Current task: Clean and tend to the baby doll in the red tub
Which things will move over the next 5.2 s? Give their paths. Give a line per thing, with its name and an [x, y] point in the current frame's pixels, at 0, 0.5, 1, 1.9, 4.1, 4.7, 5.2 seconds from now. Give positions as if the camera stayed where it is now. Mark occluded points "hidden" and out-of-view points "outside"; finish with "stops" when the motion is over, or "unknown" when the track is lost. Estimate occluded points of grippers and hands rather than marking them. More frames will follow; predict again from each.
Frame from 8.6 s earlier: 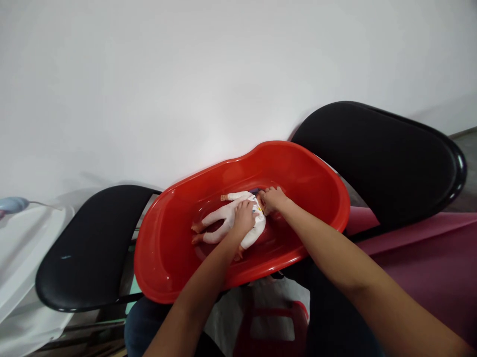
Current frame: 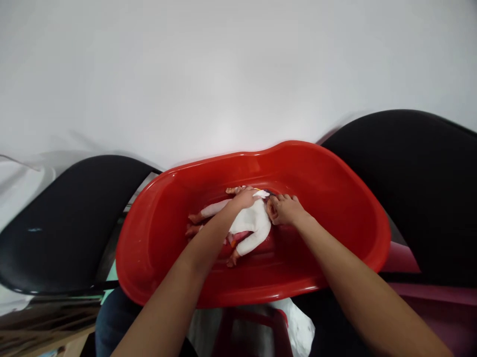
small white washcloth with yellow print: hidden [232, 197] [231, 203] [221, 206] [223, 228] [218, 232] [214, 235]

